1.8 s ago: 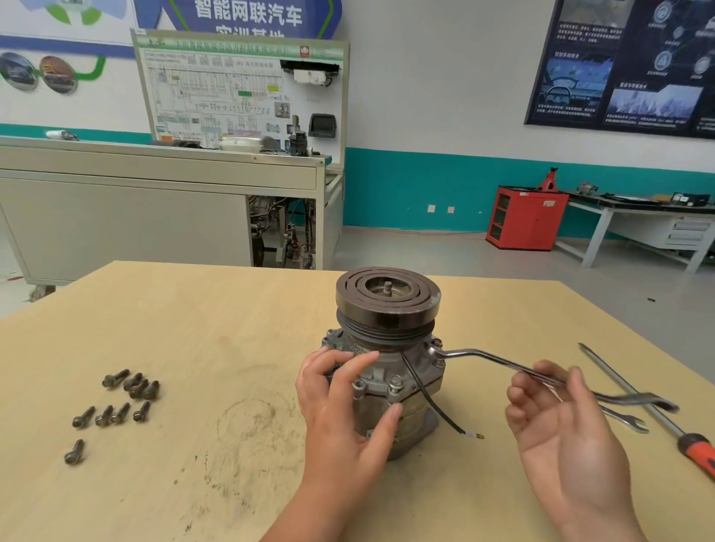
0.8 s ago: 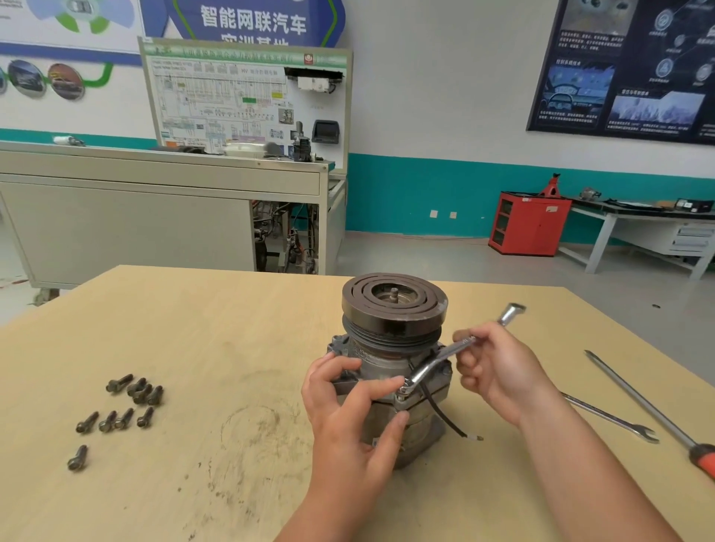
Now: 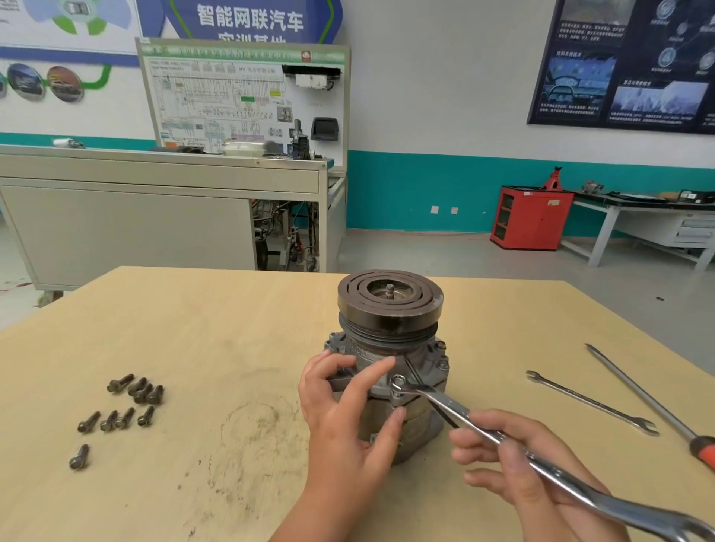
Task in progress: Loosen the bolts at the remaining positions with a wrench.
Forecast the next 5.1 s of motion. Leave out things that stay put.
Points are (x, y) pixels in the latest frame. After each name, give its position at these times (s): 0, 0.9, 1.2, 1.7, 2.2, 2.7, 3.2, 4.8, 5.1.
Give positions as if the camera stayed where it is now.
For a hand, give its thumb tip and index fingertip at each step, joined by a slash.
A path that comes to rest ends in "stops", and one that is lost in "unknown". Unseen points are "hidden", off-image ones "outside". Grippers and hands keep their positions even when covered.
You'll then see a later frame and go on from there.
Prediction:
offset ring wrench: (520, 453) (540, 421) (496, 448) (464, 329) (530, 445) (499, 354) (532, 415) (527, 434) (531, 438)
left hand: (401, 401)/(394, 356) (400, 404)/(386, 358) (401, 405)/(391, 354) (405, 405)/(399, 371) (403, 407)/(391, 362) (402, 403)/(396, 373) (401, 403)/(386, 357) unknown
right hand: (485, 430)/(454, 440) (548, 372)/(504, 364) outside/(498, 484) (459, 312)/(443, 330) (556, 489)/(512, 449) (492, 344)/(474, 363) (566, 383)/(520, 415) (516, 436)/(495, 421) (511, 406)/(493, 396)

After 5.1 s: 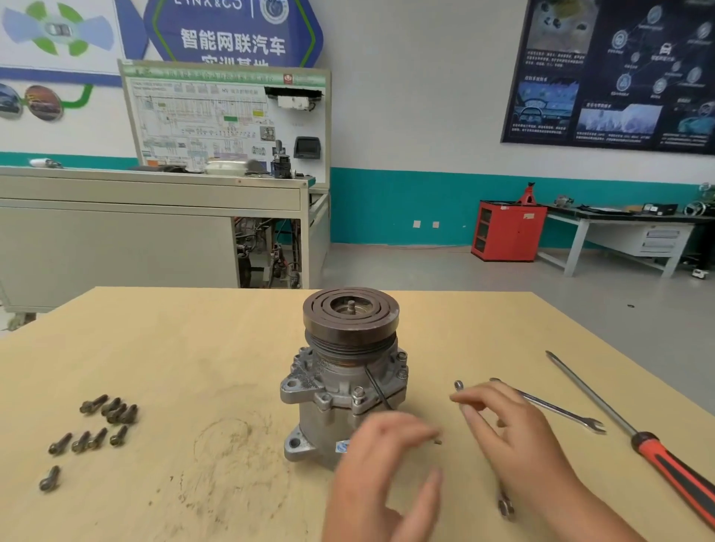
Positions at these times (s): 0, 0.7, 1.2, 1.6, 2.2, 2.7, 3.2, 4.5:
offset ring wrench: (480, 441) (480, 441) (484, 440) (499, 432) (434, 449) (430, 351) (454, 435) (455, 434)
left hand: (414, 446)/(425, 419) (357, 410)/(360, 397) outside (450, 528)/(459, 515) (360, 402)/(361, 372) (360, 402)/(354, 373) (357, 406)/(347, 366) (357, 406)/(345, 360)
right hand: (464, 410)/(447, 402) (346, 387)/(348, 380) (468, 420)/(469, 382) (458, 437)/(450, 411) (412, 436)/(380, 413) (434, 324)/(408, 338) (419, 413)/(416, 422) (441, 418)/(415, 416)

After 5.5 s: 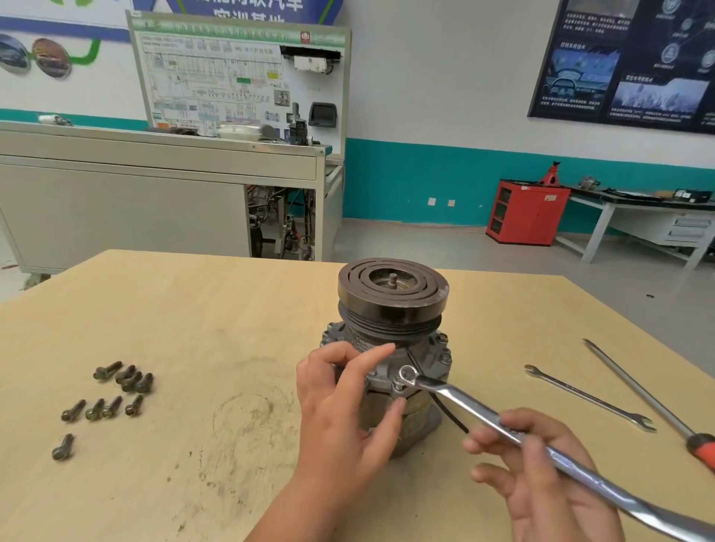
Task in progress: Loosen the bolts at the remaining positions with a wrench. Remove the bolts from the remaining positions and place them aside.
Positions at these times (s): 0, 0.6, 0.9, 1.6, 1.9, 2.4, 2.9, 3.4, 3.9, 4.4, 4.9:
offset ring wrench: (533, 447) (473, 331) (531, 361) (539, 411) (513, 353) (552, 388) (543, 409) (539, 365) (524, 430) (500, 427) (500, 427)
left hand: (400, 393)/(391, 340) (398, 392)/(393, 364) (398, 394)/(386, 344) (398, 392)/(393, 351) (398, 391)/(392, 361) (399, 393)/(387, 339) (396, 392)/(396, 356) (399, 391)/(395, 353) outside (399, 417)/(399, 378) (407, 394)/(400, 368)
right hand: (511, 425)/(507, 435) (473, 320)/(466, 332) (538, 346)/(520, 356) (506, 399)/(480, 393) (495, 344)/(481, 353) (544, 365)/(519, 375) (501, 378)/(486, 393) (541, 353)/(526, 359) (491, 406)/(493, 425) (426, 388)/(433, 385) (385, 373)/(386, 365)

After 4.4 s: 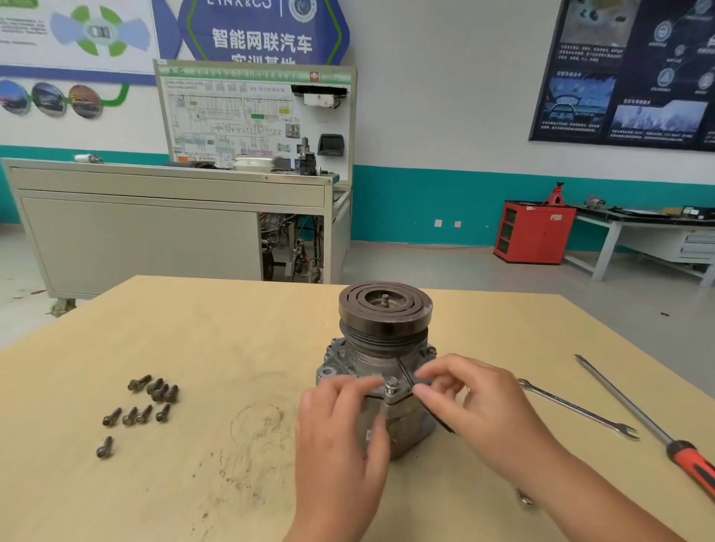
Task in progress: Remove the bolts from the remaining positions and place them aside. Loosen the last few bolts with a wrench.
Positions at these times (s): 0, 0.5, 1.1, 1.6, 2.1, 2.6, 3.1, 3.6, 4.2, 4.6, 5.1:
offset ring wrench: (506, 458) (506, 458) (506, 458) (506, 458) (506, 458) (506, 458) (506, 458) (495, 434) (603, 417) (548, 431) (508, 444)
hex flange bolt: (391, 386) (392, 381) (392, 381) (394, 379) (308, 409) (127, 451) (132, 445) stops
left hand: (387, 413)/(388, 382) (397, 397)/(391, 375) (395, 396)/(384, 378) (391, 394)/(393, 387) (312, 417)/(306, 386) (92, 477)/(91, 431) (248, 462)/(268, 434) outside/(522, 504) (445, 408)/(412, 348) (355, 362)/(321, 332) (340, 354)/(324, 336)
right hand: (410, 390)/(416, 387) (378, 379)/(379, 373) (377, 376)/(383, 372) (379, 376)/(390, 371) (304, 409)/(296, 412) (130, 436)/(125, 436) (285, 453)/(267, 446) (484, 437)/(476, 397) (575, 397)/(556, 409) (530, 418)/(497, 384) (480, 422)/(467, 401)

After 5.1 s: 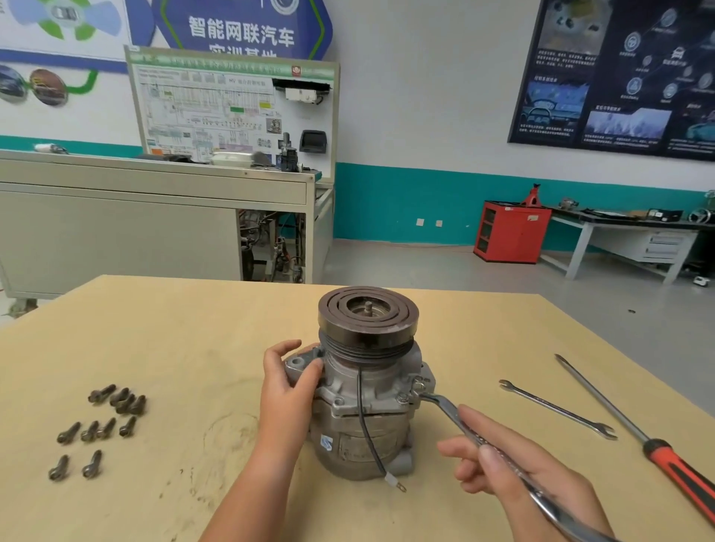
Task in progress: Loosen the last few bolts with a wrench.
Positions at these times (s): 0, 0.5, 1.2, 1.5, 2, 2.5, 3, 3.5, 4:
offset ring wrench: (499, 458) (475, 466) (501, 446) (478, 359) (448, 452) (429, 456) (420, 468) (422, 461) (488, 361)
left hand: (322, 359)/(305, 341) (391, 407)/(398, 375) (358, 390)/(322, 338) (346, 386)/(335, 351) (382, 420)/(398, 389) (389, 410)/(398, 370) (389, 407)/(406, 385) (392, 411)/(402, 380) (384, 415)/(401, 387)
right hand: (470, 435)/(457, 413) (444, 486)/(443, 421) (516, 382)/(497, 430) (500, 308)/(501, 345) (463, 419)/(417, 451) (425, 433)/(398, 465) (371, 430)/(388, 477) (371, 427)/(391, 472) (498, 319)/(506, 351)

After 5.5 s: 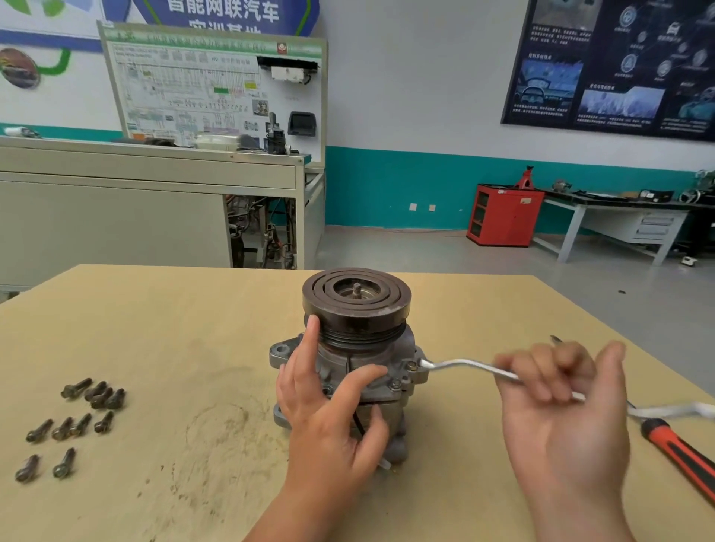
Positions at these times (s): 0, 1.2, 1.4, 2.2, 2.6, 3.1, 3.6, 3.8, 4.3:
offset ring wrench: (559, 389) (472, 342) (479, 331) (446, 456) (471, 340) (451, 437) (451, 454) (521, 394) (561, 412)
left hand: (379, 404)/(387, 368) (399, 407)/(398, 375) (398, 405)/(390, 358) (391, 400)/(390, 356) (392, 408)/(400, 374) (392, 408)/(387, 370) (397, 411)/(397, 372) (393, 411)/(394, 374) (394, 410)/(388, 371)
right hand: (627, 334)/(564, 371) (472, 295)/(489, 327) (515, 282)/(502, 312) (391, 430)/(407, 488) (470, 302)/(485, 320) (462, 386)/(423, 446) (411, 416)/(417, 463) (499, 340)/(509, 387) (591, 367)/(567, 395)

